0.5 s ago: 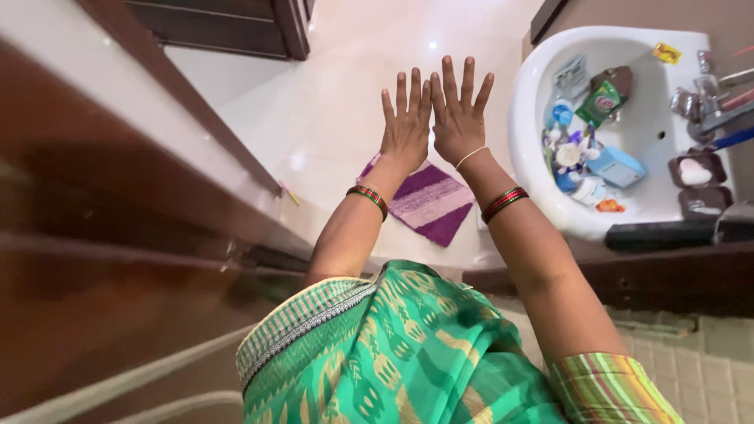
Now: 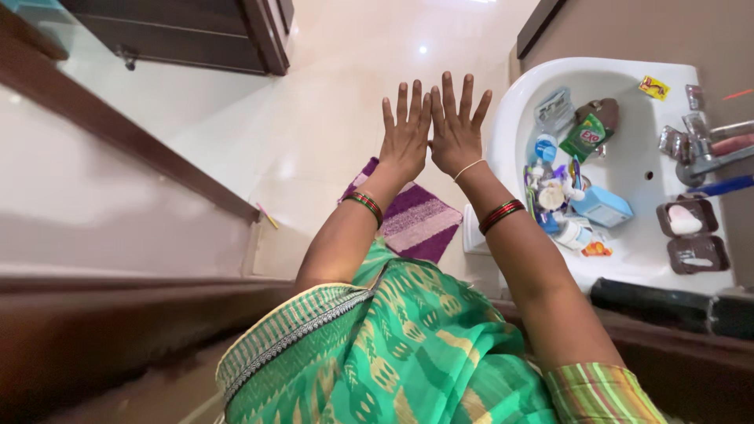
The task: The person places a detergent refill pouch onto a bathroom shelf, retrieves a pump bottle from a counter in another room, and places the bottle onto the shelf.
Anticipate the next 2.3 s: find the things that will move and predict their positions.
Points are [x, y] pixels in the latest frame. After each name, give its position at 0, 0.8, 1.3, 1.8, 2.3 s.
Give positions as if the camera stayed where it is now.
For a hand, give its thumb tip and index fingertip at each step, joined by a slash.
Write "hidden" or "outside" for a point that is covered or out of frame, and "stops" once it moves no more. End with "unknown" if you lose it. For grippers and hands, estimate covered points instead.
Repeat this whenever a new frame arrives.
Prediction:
left hand: [427, 138]/[427, 92] [409, 14]/outside outside outside outside
right hand: [429, 136]/[435, 85] [422, 7]/outside outside outside outside

